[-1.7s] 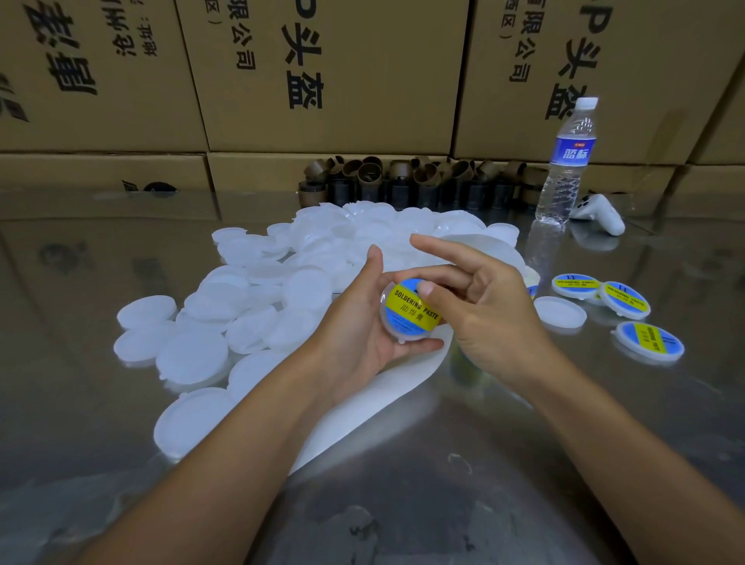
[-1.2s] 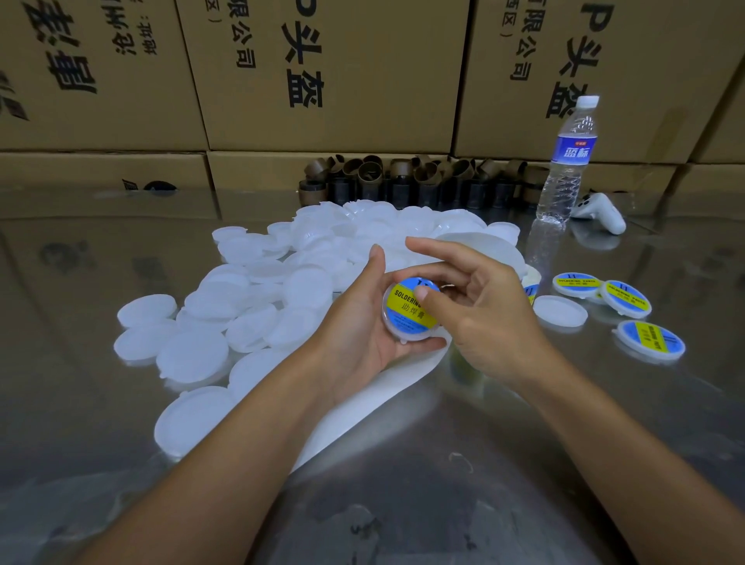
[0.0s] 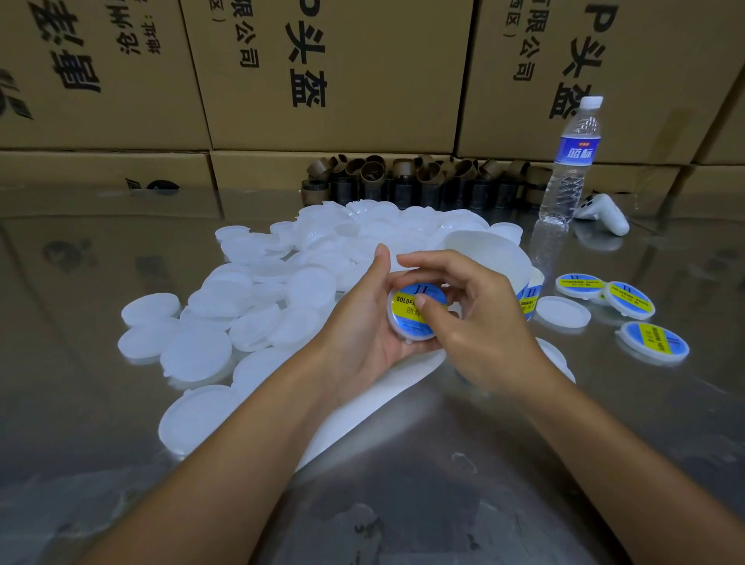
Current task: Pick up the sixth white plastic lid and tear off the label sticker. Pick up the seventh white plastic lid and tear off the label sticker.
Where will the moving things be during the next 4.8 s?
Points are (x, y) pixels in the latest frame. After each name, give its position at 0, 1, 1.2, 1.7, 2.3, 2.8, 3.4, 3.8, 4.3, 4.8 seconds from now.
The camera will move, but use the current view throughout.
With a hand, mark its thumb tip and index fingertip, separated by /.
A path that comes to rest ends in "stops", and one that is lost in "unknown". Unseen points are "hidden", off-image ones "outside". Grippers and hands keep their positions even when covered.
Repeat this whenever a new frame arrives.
white plastic lid with blue-yellow label: (417, 311) (405, 287) (404, 289) (414, 282) (417, 266) (413, 262) (540, 190) (610, 269) (604, 277) (595, 291)
white plastic lid: hidden hidden (371, 359) (371, 359) (371, 359) (371, 359) (371, 359) (371, 359) (380, 329) (389, 296)
left hand: (383, 246)/(448, 277) (407, 268)/(429, 253) (407, 264)/(430, 250) (417, 279)/(417, 262) (406, 260)/(415, 259) (407, 257)/(402, 255) (386, 257)/(387, 253) (385, 279)/(391, 268) (390, 310)/(395, 299) (388, 311)/(391, 300)
right hand: (419, 298)/(395, 262) (425, 267)/(433, 251) (421, 271)/(425, 268) (425, 266)/(427, 258) (424, 272)/(428, 225) (421, 277)/(426, 220) (545, 214)/(557, 182) (620, 271)/(621, 260) (607, 261)/(640, 242) (525, 257)/(534, 231)

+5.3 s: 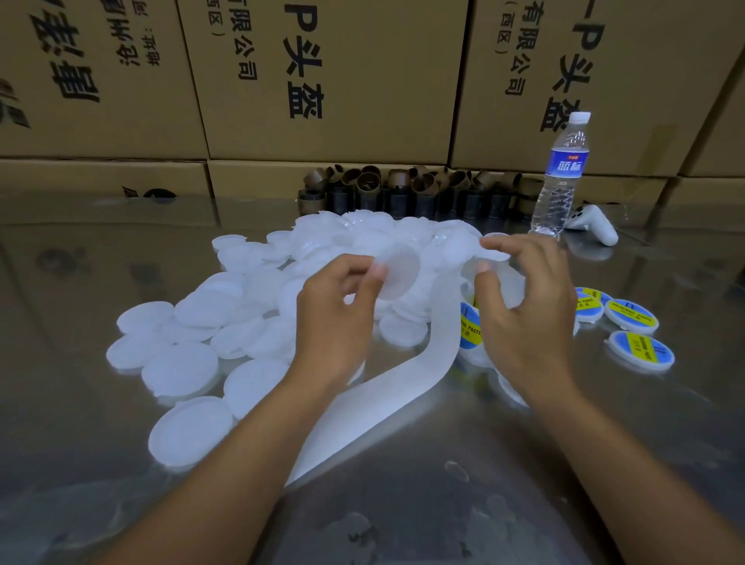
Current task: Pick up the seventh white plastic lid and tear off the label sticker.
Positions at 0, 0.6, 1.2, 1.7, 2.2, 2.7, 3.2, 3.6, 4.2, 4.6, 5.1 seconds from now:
white plastic lid: (393, 271) (427, 259) (398, 304) (379, 303) (370, 299) (374, 293) (379, 296) (381, 298) (379, 291) (377, 297) (353, 290)
round blue-yellow label sticker: hidden hidden hidden hidden (418, 277) (423, 288) (423, 298) (423, 297) (424, 298) (454, 310) (483, 232)
label roll with white backing strip: (424, 370) (424, 370) (424, 370) (424, 370) (419, 393) (408, 366) (401, 360) (401, 361) (401, 357) (436, 376) (403, 390)
left hand: (379, 260)/(387, 270) (435, 289)/(431, 287) (399, 282)/(404, 288) (377, 278)/(387, 261) (404, 281)/(393, 268) (413, 297)/(405, 262) (416, 307)/(421, 277) (415, 307)/(422, 272) (404, 300)/(411, 251) (397, 283)/(402, 251) (348, 256)/(362, 246)
right hand: (486, 263)/(481, 242) (456, 258)/(448, 265) (457, 265)/(444, 259) (442, 284)/(440, 251) (394, 328)/(397, 317) (433, 281)/(438, 260) (432, 291)/(436, 269) (430, 293)/(430, 266) (429, 302)/(429, 291) (439, 311)/(441, 311) (466, 262)/(493, 234)

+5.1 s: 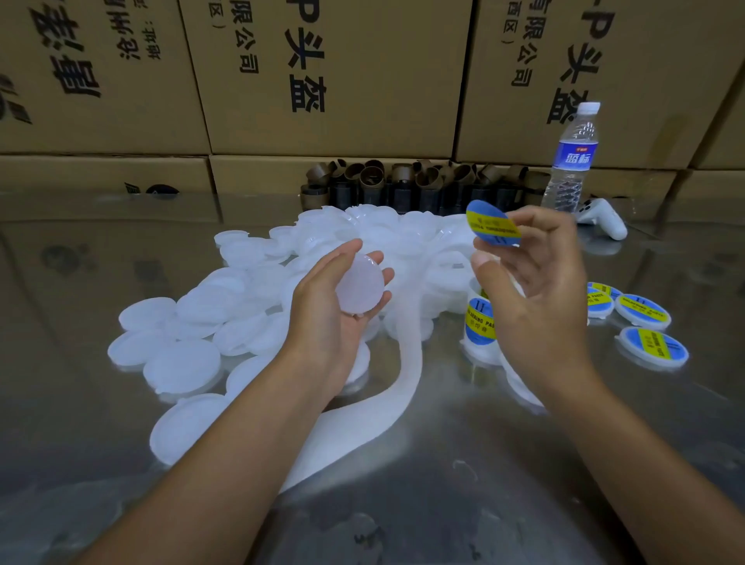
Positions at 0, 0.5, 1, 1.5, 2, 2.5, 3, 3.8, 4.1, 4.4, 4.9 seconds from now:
white plastic lid: (357, 284) (394, 291) (411, 308) (412, 319) (413, 319) (414, 319) (416, 320) (414, 308) (411, 294) (405, 299) (418, 279)
round blue-yellow label sticker: (492, 224) (492, 245) (443, 291) (417, 319) (414, 321) (415, 321) (417, 320) (416, 310) (412, 295) (405, 299) (418, 279)
left hand: (352, 250)/(366, 240) (373, 239)/(412, 252) (382, 250)/(433, 278) (381, 253)/(450, 289) (383, 253)/(455, 288) (384, 251)/(460, 292) (386, 249)/(463, 292) (417, 281)/(444, 280) (414, 266)/(439, 257) (418, 281)/(425, 262) (415, 279)/(420, 264)
right hand: (474, 255)/(504, 226) (489, 243)/(498, 223) (448, 273)/(418, 261) (422, 299)/(382, 294) (418, 303)/(380, 291) (417, 303)/(380, 290) (418, 306)/(382, 291) (429, 282)/(440, 250) (426, 277)/(433, 281) (423, 280)/(424, 283) (415, 286)/(430, 263)

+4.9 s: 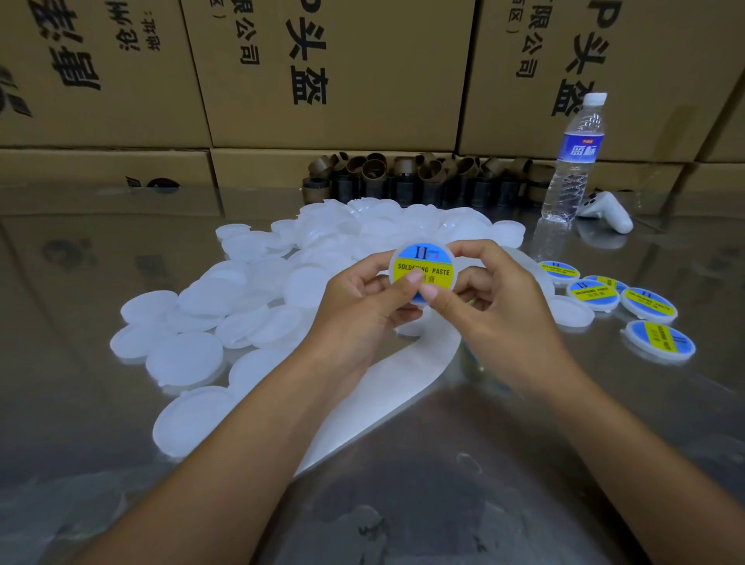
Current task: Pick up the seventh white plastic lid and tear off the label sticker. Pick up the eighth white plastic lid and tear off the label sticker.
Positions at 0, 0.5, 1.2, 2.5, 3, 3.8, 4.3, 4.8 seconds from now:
white plastic lid: (423, 270) (432, 268) (610, 278) (604, 329) stops
white plastic lid: (307, 285) (307, 285) hidden (413, 277) (392, 279) (370, 292) (364, 280) (371, 285)
round blue-yellow label sticker: (423, 270) (432, 267) (611, 277) (604, 327) stops
label roll with white backing strip: (419, 361) (419, 361) (419, 361) (419, 361) (419, 361) (426, 356) (406, 335) (420, 334)
left hand: (419, 271)/(424, 256) (425, 278)/(427, 248) (334, 281)/(316, 233) (396, 251)/(435, 245) (393, 257)/(406, 228) (353, 242)/(383, 256) (405, 273)/(384, 249) (413, 294)/(394, 256)
right hand: (420, 278)/(435, 255) (438, 266)/(442, 260) (613, 276)/(619, 266) (428, 276)/(431, 249) (477, 259)/(494, 238) (419, 297)/(404, 294) (401, 319)/(390, 323) (491, 229)/(492, 281)

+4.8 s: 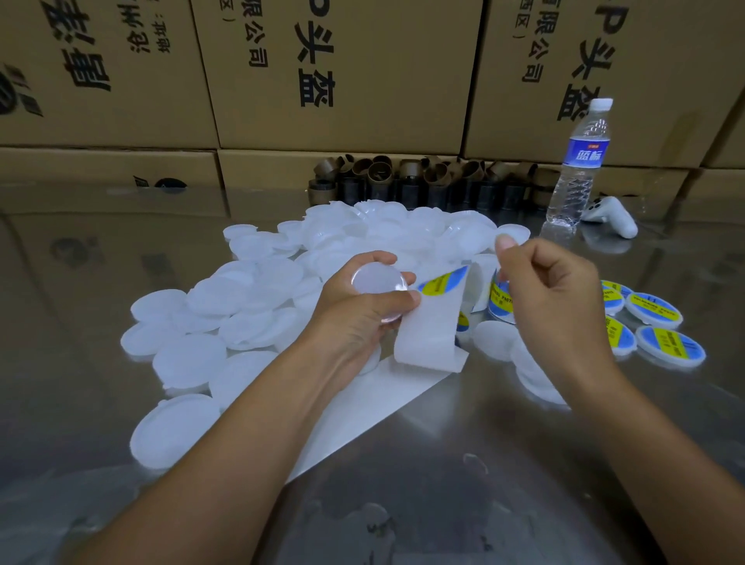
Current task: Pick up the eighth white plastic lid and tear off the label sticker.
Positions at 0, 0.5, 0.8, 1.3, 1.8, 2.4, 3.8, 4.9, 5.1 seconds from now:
white plastic lid: (378, 287) (388, 288) (384, 291) (389, 293) (390, 290) (381, 287) (418, 313) stops
round blue-yellow label sticker: (442, 282) (447, 295) (445, 303) (449, 306) (453, 295) (462, 306) (428, 303) (430, 325) (430, 325)
label roll with white backing strip: (428, 335) (426, 347) (425, 353) (431, 357) (441, 353) (424, 346) (415, 378) stops
left hand: (420, 296)/(401, 259) (425, 309)/(414, 267) (424, 302)/(410, 269) (428, 304)/(416, 271) (423, 304)/(415, 267) (417, 297)/(405, 261) (385, 251)/(450, 284) (384, 250)/(458, 289) (385, 250)/(462, 292)
right hand: (499, 233)/(499, 284) (441, 292)/(443, 271) (437, 303)/(434, 278) (441, 308)/(437, 282) (448, 301)/(444, 272) (469, 293)/(469, 305) (445, 294)/(411, 281) (428, 318)/(397, 317) (426, 318)/(397, 318)

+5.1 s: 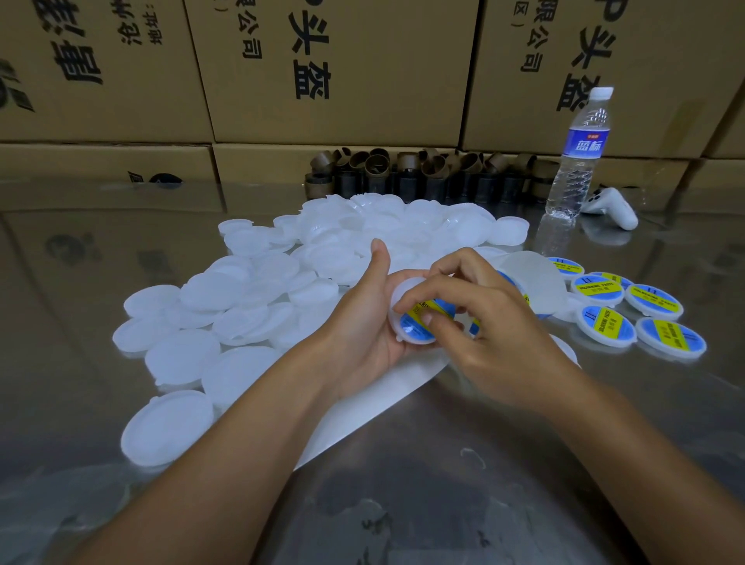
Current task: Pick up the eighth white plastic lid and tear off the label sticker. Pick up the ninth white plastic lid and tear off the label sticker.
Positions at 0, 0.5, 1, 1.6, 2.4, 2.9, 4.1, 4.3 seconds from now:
white plastic lid: (418, 310) (418, 310) (424, 312) (423, 301) (426, 277) (439, 262) (484, 222) (583, 209)
round blue-yellow label sticker: (426, 318) (422, 319) (426, 312) (425, 303) (427, 277) (439, 262) (484, 222) (583, 209)
left hand: (381, 242)/(459, 284) (379, 242)/(453, 283) (383, 240)/(457, 286) (428, 261)/(460, 276) (426, 251)/(443, 260) (431, 261)/(435, 248) (394, 246)/(393, 222) (362, 253)/(372, 239)
right hand: (422, 311)/(392, 311) (421, 310)/(388, 301) (420, 304)/(419, 229) (434, 277)/(420, 252) (430, 272)/(444, 261) (432, 272)/(448, 243) (492, 239)/(501, 193) (596, 227)/(615, 178)

